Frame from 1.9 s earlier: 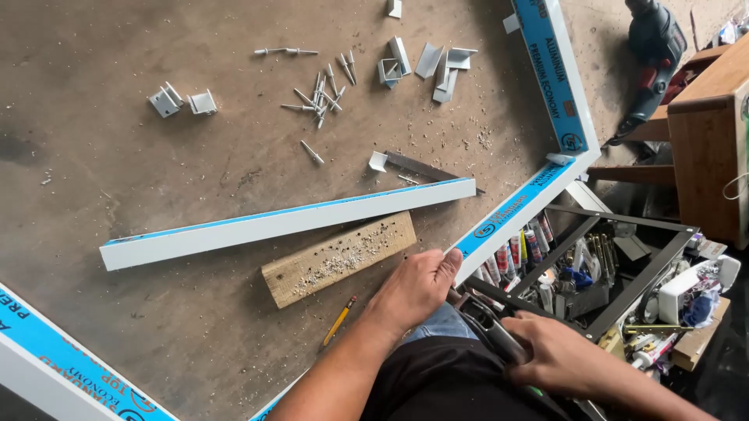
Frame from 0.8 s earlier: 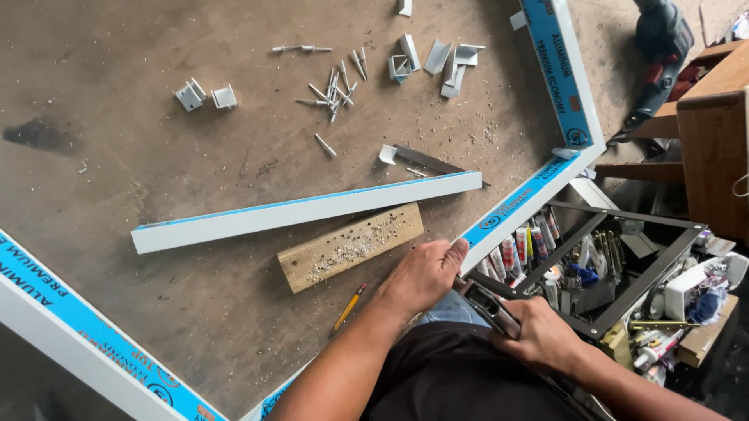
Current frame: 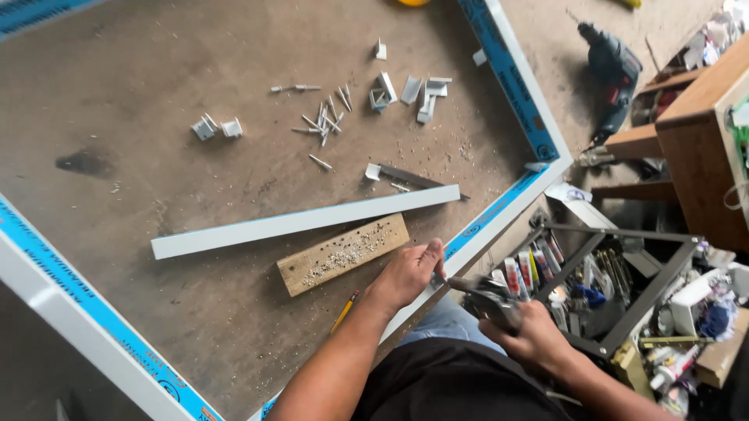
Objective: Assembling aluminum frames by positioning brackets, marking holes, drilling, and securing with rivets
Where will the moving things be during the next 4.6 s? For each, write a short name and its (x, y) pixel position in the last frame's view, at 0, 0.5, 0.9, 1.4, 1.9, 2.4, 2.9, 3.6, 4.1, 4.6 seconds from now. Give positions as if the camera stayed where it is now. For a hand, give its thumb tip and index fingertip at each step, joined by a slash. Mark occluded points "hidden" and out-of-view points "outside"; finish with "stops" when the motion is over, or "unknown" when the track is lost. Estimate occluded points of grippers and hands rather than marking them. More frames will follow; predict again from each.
hand rivet gun with green and black handles: (503, 309) (549, 156) (513, 117) (492, 113) (483, 120) (486, 150) stops
left hand: (438, 239)/(439, 280) (441, 264)/(444, 260) (429, 299)/(406, 272) (401, 297)/(387, 303) (393, 314)/(367, 324) (336, 408)/(324, 387) outside (331, 394)/(299, 374) (334, 388)/(316, 389) (359, 387)/(334, 392)
right hand: (482, 326)/(492, 327) (552, 176)/(563, 181) (535, 135)/(533, 124) (513, 125)/(506, 112) (465, 155)/(449, 121) (414, 99)/(410, 82) (307, 270)/(299, 255) (453, 296)/(428, 259) (481, 253)/(452, 254) (494, 267)/(465, 247)

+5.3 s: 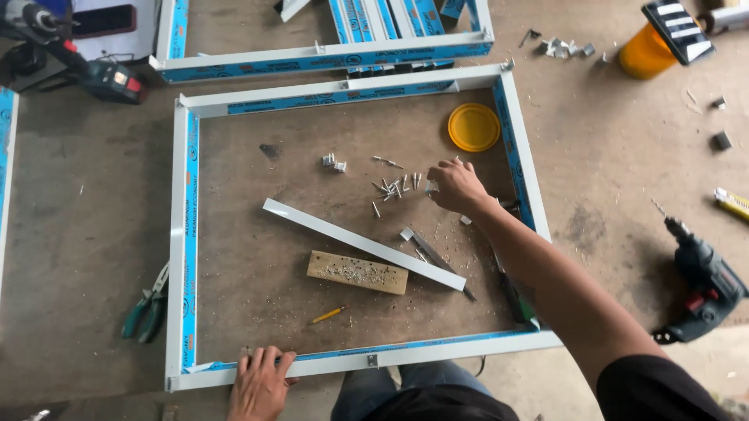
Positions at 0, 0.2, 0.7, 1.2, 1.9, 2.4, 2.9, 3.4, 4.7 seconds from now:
short aluminum tube offcut with blue film: (431, 187) (421, 204) (379, 325) (397, 350) (389, 349) (388, 352) (396, 349) stops
left hand: (295, 374)/(292, 358) (295, 375)/(292, 359) (298, 361)/(290, 349) (308, 353)/(299, 348) (300, 355)/(300, 340) (308, 361)/(297, 345) (307, 357)/(296, 350) (309, 357)/(297, 350) (303, 364)/(298, 349)
right hand: (431, 191)/(429, 179) (423, 212)/(424, 200) (387, 335)/(383, 323) (391, 363)/(386, 343) (382, 356)/(380, 341) (375, 363)/(376, 341) (381, 362)/(379, 341) (375, 355)/(376, 341) (385, 374)/(388, 330)

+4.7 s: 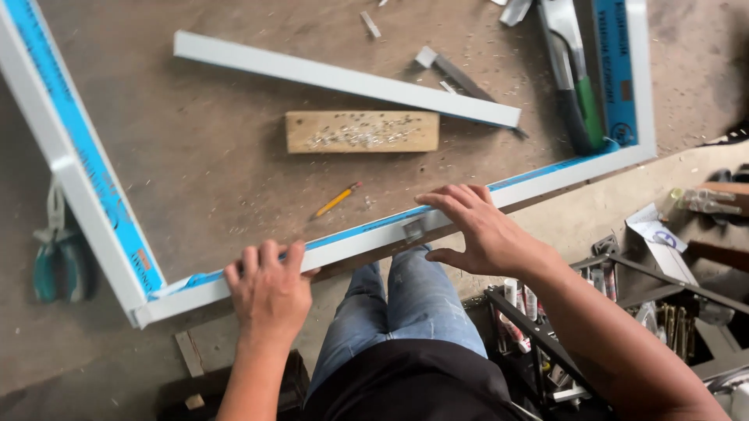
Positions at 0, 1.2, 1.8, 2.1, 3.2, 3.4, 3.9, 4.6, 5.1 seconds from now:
short aluminum tube offcut with blue film: (434, 220) (429, 225) (433, 225) (433, 223) (434, 221) (433, 222) (433, 221) (434, 220) (526, 133)
left hand: (309, 268)/(296, 253) (279, 270)/(290, 249) (287, 276)/(297, 248) (320, 265)/(295, 250) (321, 262)/(299, 250) (322, 261)/(298, 249) (323, 260)/(301, 253) (323, 259)/(303, 255) (322, 269)/(309, 233)
right hand: (426, 256)/(419, 201) (421, 236)/(421, 217) (419, 235)/(418, 218) (421, 235)/(419, 218) (418, 236)/(418, 216) (418, 237)/(417, 216) (419, 237)/(416, 215) (417, 236)/(416, 213) (516, 142)/(533, 123)

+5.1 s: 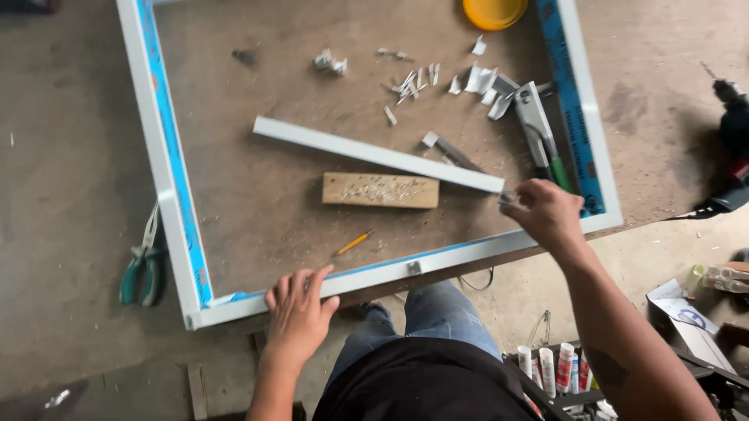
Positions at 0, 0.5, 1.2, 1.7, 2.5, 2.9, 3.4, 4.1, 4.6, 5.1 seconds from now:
short aluminum tube offcut with blue film: (509, 202) (503, 198) (506, 203) (426, 270) (431, 273) (428, 272) (427, 273) (427, 270) (425, 268) (539, 184)
left hand: (336, 301)/(329, 270) (422, 286)/(407, 260) (397, 291)/(385, 263) (392, 302)/(386, 263) (391, 306)/(385, 264) (391, 305)/(384, 264) (392, 305)/(385, 265) (391, 303)/(383, 267) (392, 306)/(386, 266) (389, 284)/(381, 266)
right hand: (502, 209)/(516, 195) (508, 210)/(517, 184) (500, 209)/(502, 193) (418, 279)/(412, 265) (418, 287)/(410, 260) (415, 284)/(408, 265) (414, 283)/(408, 266) (413, 282)/(408, 264) (410, 285)/(409, 266) (524, 195)/(537, 173)

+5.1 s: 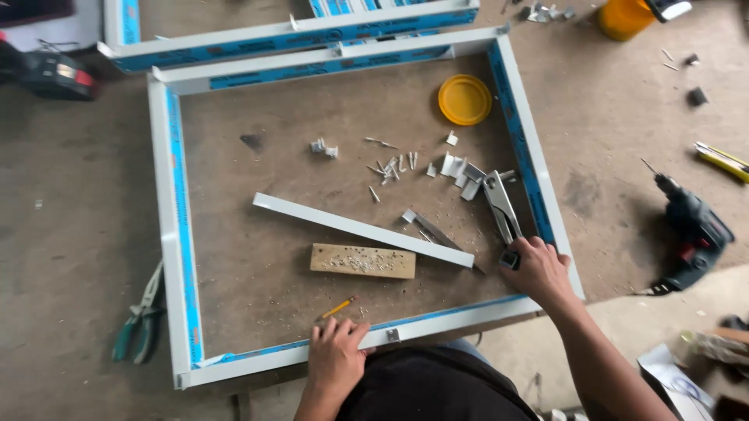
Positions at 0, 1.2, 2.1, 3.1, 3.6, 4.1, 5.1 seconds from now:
long white aluminum tube with blue film: (364, 230) (483, 210) (503, 383) (497, 375) (504, 382) (521, 395) outside
left hand: (373, 347)/(366, 329) (373, 359)/(373, 332) (368, 361)/(375, 329) (354, 360)/(371, 329) (356, 352)/(374, 327) (354, 352)/(376, 325) (359, 358)/(378, 324)
right hand: (497, 268)/(509, 248) (440, 303)/(446, 272) (399, 348)/(413, 327) (403, 339)/(401, 324) (401, 338)/(401, 324) (394, 343)/(402, 324) (399, 335)/(397, 322)

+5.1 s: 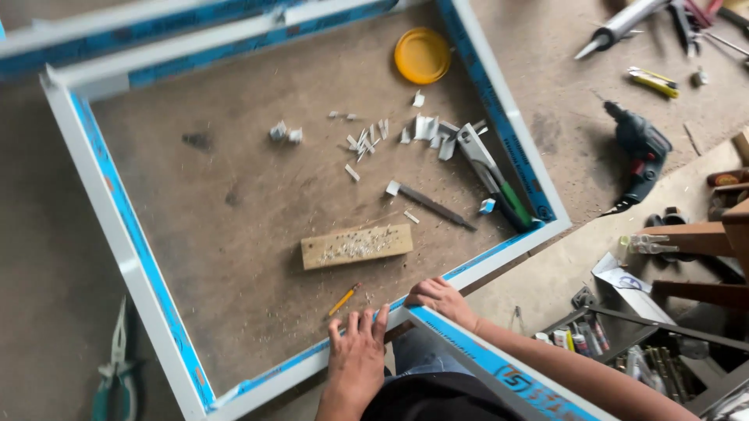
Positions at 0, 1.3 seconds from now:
long white aluminum tube with blue film: (509, 374) (468, 355)

